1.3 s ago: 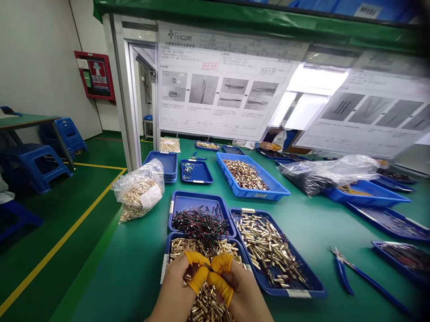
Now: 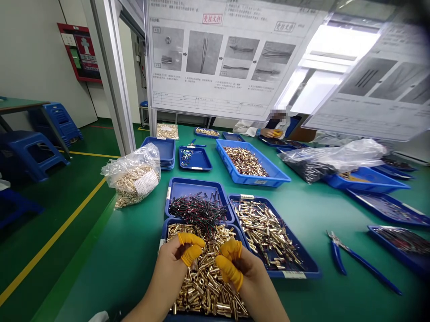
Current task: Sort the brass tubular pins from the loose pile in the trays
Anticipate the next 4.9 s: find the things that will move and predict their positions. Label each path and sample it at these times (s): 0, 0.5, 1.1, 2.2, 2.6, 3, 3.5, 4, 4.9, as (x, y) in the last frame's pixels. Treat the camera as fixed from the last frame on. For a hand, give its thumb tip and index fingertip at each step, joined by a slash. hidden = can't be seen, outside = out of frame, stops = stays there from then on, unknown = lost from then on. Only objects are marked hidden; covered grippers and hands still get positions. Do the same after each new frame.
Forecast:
brass tubular pin: (201, 247) (203, 250) (213, 271) (235, 212) (240, 199) hidden hidden hidden hidden
thin black and red wire: hidden hidden hidden hidden hidden (199, 198) (201, 215) (205, 254) (208, 250)
left hand: (202, 245)/(203, 247) (203, 247)/(203, 244) (213, 269)/(216, 272) (215, 272)/(213, 277) (196, 269)/(203, 271) (189, 272)/(203, 267) (199, 248)/(207, 248) (199, 251)/(201, 251) (199, 251)/(203, 244)
right hand: (212, 258)/(224, 272) (209, 258)/(204, 257) (209, 265)/(219, 279) (205, 277)/(211, 250) (246, 197)/(242, 199) (193, 188)/(192, 185) (200, 259)/(208, 264) (206, 251)/(208, 259) (209, 253)/(204, 252)

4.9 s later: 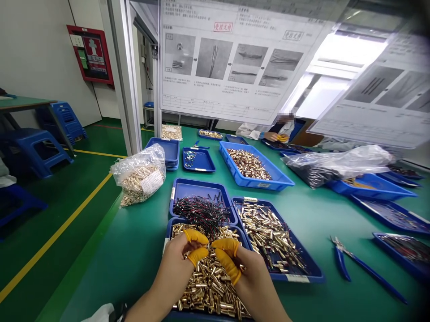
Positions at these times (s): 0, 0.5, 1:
brass tubular pin: (206, 246) (210, 256) (204, 250)
left hand: (204, 250)/(208, 243) (202, 255)/(215, 258) (201, 252)/(208, 252)
right hand: (214, 252)/(209, 251) (216, 258)/(223, 266) (217, 261)/(219, 263)

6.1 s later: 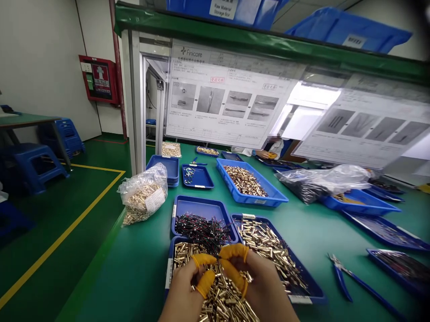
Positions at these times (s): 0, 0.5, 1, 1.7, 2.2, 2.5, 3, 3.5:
thin black and red wire: (220, 261) (219, 267) (218, 273) (219, 272) (219, 274) (220, 276) stops
left hand: (210, 274)/(214, 273) (215, 279)/(218, 282) (209, 268)/(208, 265) (205, 268)/(213, 264) (206, 270)/(213, 265) (207, 272)/(215, 271) (208, 274)/(216, 272) (207, 273)/(218, 268)
right hand: (222, 259)/(218, 256) (216, 279)/(218, 289) (220, 281)/(220, 279) (222, 277)/(214, 281) (221, 279)/(213, 285) (223, 278)/(216, 279) (223, 279)/(220, 272) (229, 278)/(223, 279)

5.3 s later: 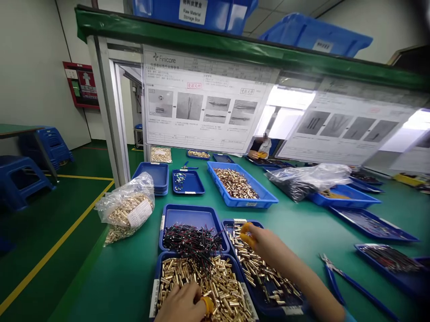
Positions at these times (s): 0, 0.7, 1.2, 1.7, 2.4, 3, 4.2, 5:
brass tubular pin: hidden hidden (197, 289) (199, 301) (192, 290) (197, 294) hidden hidden
thin black and red wire: hidden (209, 257) (203, 295) (203, 305) (203, 300) (203, 300) hidden hidden
right hand: (242, 234)/(241, 236) (208, 255)/(212, 256) (200, 305)/(205, 299) (205, 303)/(205, 306) (204, 304)/(207, 307) (205, 303)/(201, 316) (202, 308)/(202, 307) (217, 255)/(213, 258)

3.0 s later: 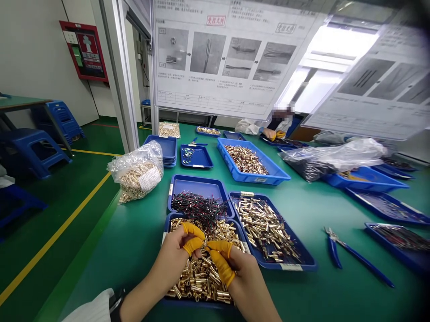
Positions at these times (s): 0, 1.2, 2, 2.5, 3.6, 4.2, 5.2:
thin black and red wire: hidden hidden (217, 215) (207, 245) (205, 244) (202, 247) (210, 244)
left hand: (201, 239)/(203, 240) (209, 262)/(209, 263) (194, 258)/(205, 262) (201, 247)/(209, 244) (184, 248)/(199, 239) (197, 233)/(196, 239) (201, 244)/(200, 240)
right hand: (211, 250)/(206, 260) (208, 252)/(207, 253) (223, 217)/(219, 219) (204, 249)/(206, 253) (207, 249)/(204, 250) (205, 250)/(198, 251) (213, 247)/(212, 246)

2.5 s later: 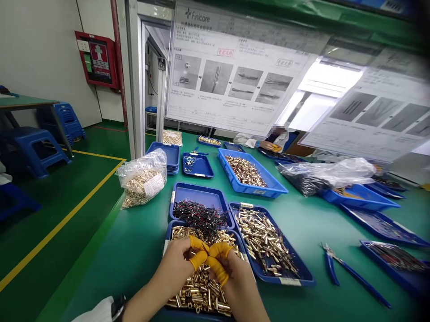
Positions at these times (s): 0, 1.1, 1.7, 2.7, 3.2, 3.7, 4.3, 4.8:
thin black and red wire: hidden hidden hidden hidden hidden hidden (204, 216) (213, 247)
left hand: (204, 256)/(211, 253) (186, 256)/(202, 248) (200, 241)/(199, 248) (204, 252)/(203, 248) (201, 267)/(200, 275) (209, 271)/(209, 261) (188, 271)/(200, 273) (204, 252)/(211, 250)
right hand: (206, 258)/(208, 262) (210, 258)/(206, 259) (208, 259)/(200, 260) (216, 256)/(214, 255) (203, 279)/(211, 276) (237, 247)/(238, 252) (207, 214)/(211, 220) (212, 249)/(214, 246)

